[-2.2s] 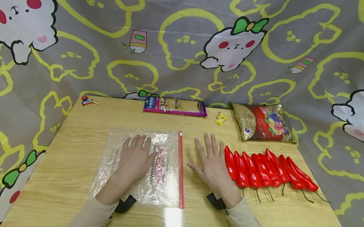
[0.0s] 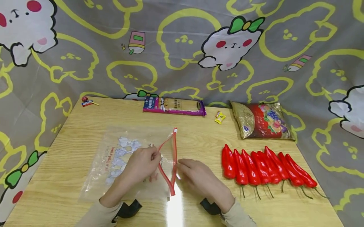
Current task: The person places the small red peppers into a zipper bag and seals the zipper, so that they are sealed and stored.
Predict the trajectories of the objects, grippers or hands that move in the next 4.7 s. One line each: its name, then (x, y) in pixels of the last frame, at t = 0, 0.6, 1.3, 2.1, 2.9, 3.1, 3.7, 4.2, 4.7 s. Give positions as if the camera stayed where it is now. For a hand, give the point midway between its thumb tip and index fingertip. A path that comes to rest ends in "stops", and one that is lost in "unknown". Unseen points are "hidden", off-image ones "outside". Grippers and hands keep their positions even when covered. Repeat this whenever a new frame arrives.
clear zipper bag with red seal: (131, 164) (128, 165) (127, 166) (125, 166) stops
small red pepper: (229, 162) (227, 160) (178, 161) (159, 166) (160, 169) stops
small red pepper: (240, 168) (240, 168) (240, 168) (240, 168) (236, 165) (236, 164) (196, 160) (166, 157) (158, 156)
right hand: (186, 168) (230, 165) (196, 162) (170, 163) (243, 167) (243, 169) (209, 161) (183, 156) (168, 157)

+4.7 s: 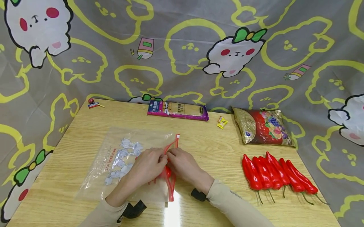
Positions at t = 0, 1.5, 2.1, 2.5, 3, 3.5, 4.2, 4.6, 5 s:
small red pepper: (251, 173) (239, 166) (180, 180) (160, 182) (154, 183) stops
small red pepper: (262, 173) (262, 173) (262, 173) (262, 173) (262, 173) (260, 171) (259, 170) (233, 161) (193, 156)
right hand: (172, 159) (243, 168) (190, 179) (177, 181) (172, 180) (241, 162) (266, 178) (240, 165) (207, 159)

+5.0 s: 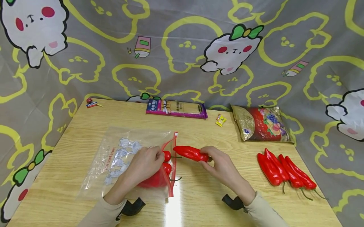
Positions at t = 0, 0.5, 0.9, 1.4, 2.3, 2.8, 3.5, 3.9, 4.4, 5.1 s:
small red pepper: (191, 153) (175, 149) (163, 146) (151, 142) stops
small red pepper: (269, 170) (269, 170) (269, 170) (269, 170) (269, 170) (264, 164) (257, 160) (212, 162) (171, 166) (158, 173)
right hand: (206, 157) (190, 152) (177, 150) (171, 148) (242, 154) (268, 167) (264, 163) (222, 159) (186, 164) (168, 169)

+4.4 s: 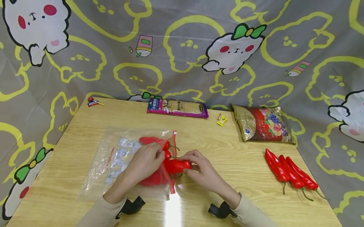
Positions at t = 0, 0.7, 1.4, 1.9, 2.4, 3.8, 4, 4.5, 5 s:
small red pepper: (172, 166) (159, 173) (158, 174) (158, 174) (158, 174) hidden hidden hidden hidden
small red pepper: (277, 166) (277, 166) (277, 166) (275, 162) (273, 164) (168, 158) (164, 158) (150, 157) (148, 158)
right hand: (187, 164) (169, 169) (240, 151) (281, 162) (282, 169) (176, 158) (171, 158) (170, 159) (220, 152)

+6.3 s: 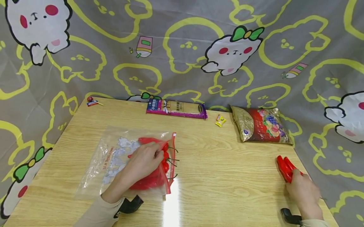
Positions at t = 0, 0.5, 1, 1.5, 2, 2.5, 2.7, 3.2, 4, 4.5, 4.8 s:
small red pepper: (286, 170) (244, 151) (182, 150) (166, 148) (161, 148) (152, 146) (152, 146) (149, 145) hidden hidden hidden
small red pepper: (294, 168) (294, 168) (294, 168) (294, 168) (294, 168) (294, 168) (294, 168) (294, 168) (294, 169) (290, 168) (264, 154)
right hand: (295, 178) (254, 156) (199, 152) (182, 149) (172, 147) (171, 150) (176, 150) (232, 146) (302, 172) (298, 171) (271, 156)

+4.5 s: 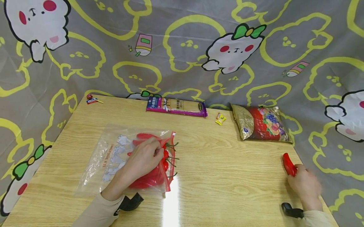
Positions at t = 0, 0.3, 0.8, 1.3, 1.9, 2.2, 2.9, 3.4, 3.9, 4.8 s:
clear zipper bag with red seal: (127, 162) (128, 162) (129, 161) (129, 162) (128, 162) (128, 162) (128, 161) (137, 164) (149, 164) (184, 173)
small red pepper: (290, 166) (264, 153) (192, 154) (171, 153) (164, 150) (162, 150) hidden hidden hidden hidden
left hand: (168, 153) (167, 152) (168, 152) (168, 152) (167, 152) (167, 152) (168, 153) (178, 161) (181, 167) (178, 168)
right hand: (297, 170) (271, 155) (208, 155) (185, 155) (173, 153) (169, 153) (180, 149) (194, 149) (198, 153) (224, 147)

